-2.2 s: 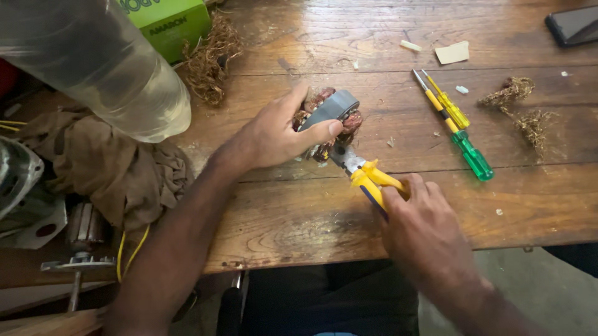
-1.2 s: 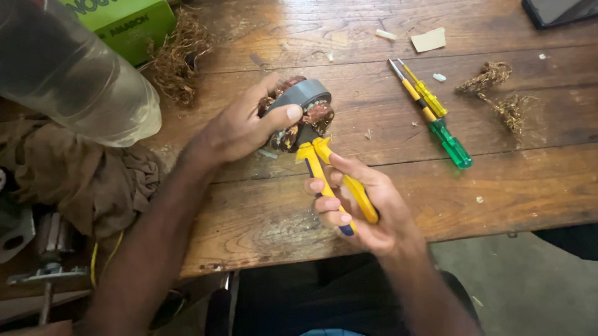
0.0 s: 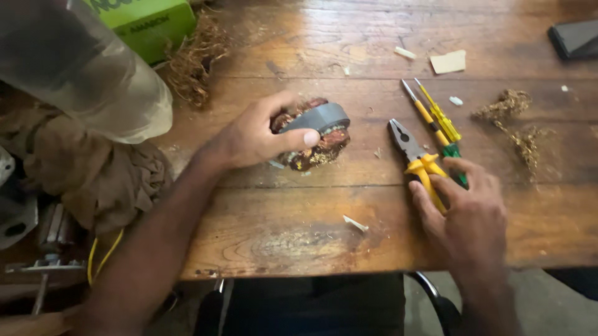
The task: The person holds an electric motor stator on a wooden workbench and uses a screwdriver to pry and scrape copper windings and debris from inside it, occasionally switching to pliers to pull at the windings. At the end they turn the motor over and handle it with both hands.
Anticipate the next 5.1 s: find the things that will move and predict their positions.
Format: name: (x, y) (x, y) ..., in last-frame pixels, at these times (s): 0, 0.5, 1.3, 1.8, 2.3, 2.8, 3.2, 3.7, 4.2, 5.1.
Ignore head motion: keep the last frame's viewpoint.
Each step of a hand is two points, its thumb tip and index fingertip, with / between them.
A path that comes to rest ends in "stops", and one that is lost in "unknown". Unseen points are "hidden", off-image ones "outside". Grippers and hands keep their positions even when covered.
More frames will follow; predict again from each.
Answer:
left hand: (312, 140)/(308, 121) (310, 146)/(305, 126) (314, 143)/(306, 131) (312, 145)/(306, 130) (311, 146)/(305, 128) (312, 145)/(305, 126) (312, 144)/(307, 130) (314, 141)/(305, 134) (311, 144)/(303, 135) (315, 149)/(316, 131)
right hand: (408, 187)/(424, 174) (324, 177)/(322, 171) (321, 168)/(320, 153) (312, 163)/(320, 152) (315, 174)/(336, 181) (314, 172)/(326, 167) (312, 159)/(331, 156) (309, 165)/(322, 154) (318, 158)/(325, 166) (313, 178)/(317, 157)

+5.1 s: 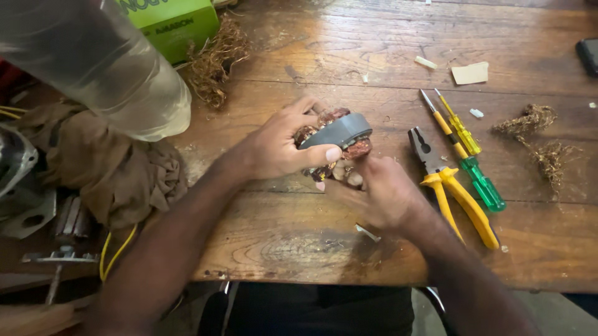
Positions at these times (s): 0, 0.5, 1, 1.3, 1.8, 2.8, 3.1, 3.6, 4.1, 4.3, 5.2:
green-handled screwdriver with yellow shaft: (462, 154) (462, 154) (462, 154) (462, 154) (464, 157) (398, 214) (401, 213) (398, 194) (396, 183) (408, 184) (404, 194)
left hand: (332, 158)/(332, 139) (333, 156)/(334, 125) (329, 160)/(333, 133) (330, 160)/(335, 135) (328, 154)/(328, 137) (335, 160)/(349, 101) (337, 159)/(347, 104) (341, 149)/(349, 104) (341, 143)/(348, 107) stops
right hand: (327, 186)/(332, 165) (344, 171)/(350, 155) (346, 170)/(375, 124) (362, 156)/(379, 110) (457, 175)/(474, 163) (430, 260)/(418, 226) (435, 262)/(418, 217) (450, 247)/(398, 201) (405, 208)/(384, 180) (431, 209)/(425, 192) (415, 208)/(432, 212)

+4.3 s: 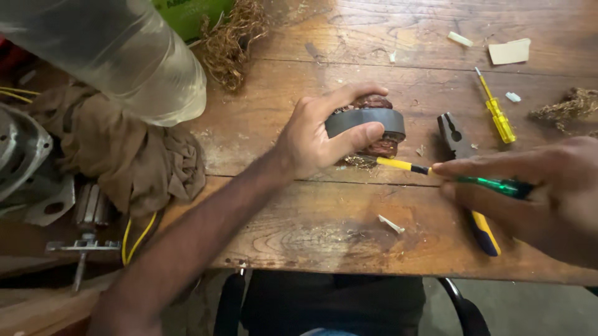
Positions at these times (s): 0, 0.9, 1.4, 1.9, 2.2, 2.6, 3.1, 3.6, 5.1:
green-handled screwdriver with yellow shaft: (437, 174) (432, 184) (434, 183) (436, 199) (429, 186) (434, 179) (448, 184) (442, 181) (429, 196)
left hand: (376, 132)/(382, 93) (373, 135)/(379, 93) (372, 120)/(373, 85) (381, 140)/(381, 95) (381, 141)/(381, 96) (381, 137)/(381, 95) (382, 134)/(385, 95) (380, 139)/(383, 96) (387, 140)/(393, 101)
right hand: (462, 200)/(454, 182) (443, 199)/(460, 202) (430, 205)/(434, 206) (443, 229)/(423, 181) (464, 222)/(436, 186) (484, 220)/(443, 184) (454, 203)/(438, 181) (452, 196)/(466, 182) (422, 212)/(433, 218)

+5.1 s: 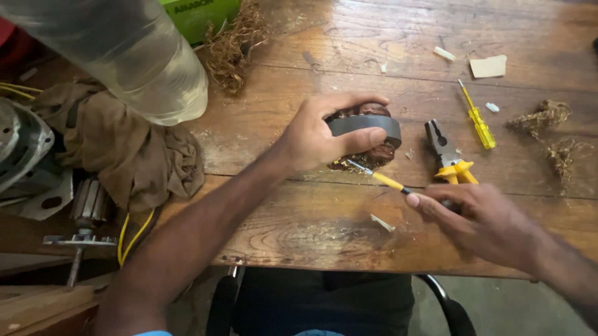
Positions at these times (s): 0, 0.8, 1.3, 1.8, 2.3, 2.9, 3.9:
grey motor stator with copper windings: (363, 133) (360, 141) stops
green-handled screwdriver with yellow shaft: (417, 196) (446, 230) (410, 237) (398, 241) (399, 233) (388, 236) (370, 240)
left hand: (379, 140)/(384, 106) (379, 148)/(384, 112) (379, 138)/(383, 111) (379, 135)/(383, 111) (382, 140)/(378, 111) (378, 128)/(374, 102) (379, 134)/(376, 111)
right hand: (410, 211)/(420, 217) (448, 253)/(449, 221) (415, 263)/(418, 230) (392, 264)/(398, 231) (407, 270)/(400, 227) (404, 274)/(391, 219) (376, 292)/(375, 225)

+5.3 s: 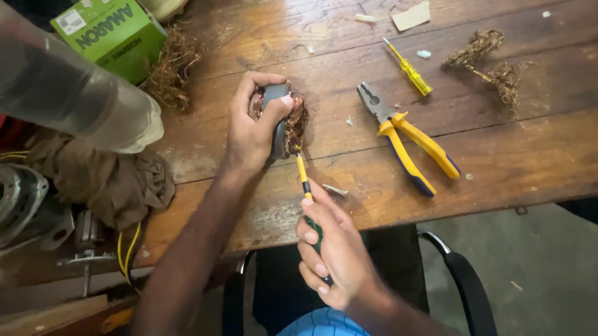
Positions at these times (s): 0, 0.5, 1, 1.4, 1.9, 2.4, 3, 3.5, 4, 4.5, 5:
grey motor stator with copper windings: (278, 119) (279, 119) (281, 119) (277, 133) (287, 132) (285, 135) (284, 138) (284, 139) (283, 134) (285, 131) (279, 133)
green-handled screwdriver with yellow shaft: (309, 200) (325, 197) (309, 202) (355, 182) (477, 123) (426, 109) (344, 230) (327, 228) (322, 225) (319, 224) (306, 225)
left hand: (288, 102)/(282, 85) (287, 100)/(286, 80) (291, 108)/(289, 87) (273, 118)/(276, 96) (298, 131)/(311, 97) (292, 137)/(303, 99) (292, 136)/(302, 106) (290, 135)/(298, 107) (300, 136)/(301, 101) (290, 130)/(307, 101) (279, 134)/(301, 106)
right hand: (314, 206)/(306, 179) (327, 195)/(301, 183) (309, 206)/(295, 190) (347, 191)/(343, 160) (452, 158)/(487, 109) (434, 140)/(443, 114) (354, 253)/(348, 219) (341, 242)/(332, 219) (332, 238)/(324, 216) (319, 239)/(320, 206) (294, 252)/(310, 213)

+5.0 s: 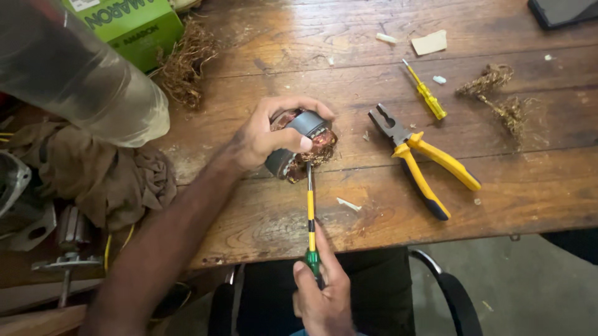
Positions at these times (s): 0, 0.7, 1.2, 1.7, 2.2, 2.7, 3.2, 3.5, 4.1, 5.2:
grey motor stator with copper windings: (301, 144) (294, 143) (296, 139) (293, 134) (297, 133) (298, 135) (307, 144) (309, 148) (298, 146) (301, 146)
green-handled screwdriver with yellow shaft: (312, 240) (316, 238) (325, 236) (337, 228) (341, 222) (338, 220) (337, 224) (354, 207) (351, 209) (340, 215)
left hand: (303, 145)/(326, 119) (293, 141)/(323, 117) (297, 130)/(322, 111) (293, 123)/(315, 102) (306, 124)/(320, 98) (302, 139)/(325, 106) (329, 160)/(337, 125) (327, 164)/(336, 127) (316, 158)/(332, 126) (316, 156)/(331, 123)
right hand: (299, 268)/(316, 227) (306, 271)/(321, 223) (314, 263)/(324, 220) (322, 255)/(321, 209) (337, 246)/(331, 214) (348, 228)/(320, 212) (358, 226)/(323, 210) (373, 215)/(334, 205) (355, 224)/(335, 207) (343, 222)/(325, 204)

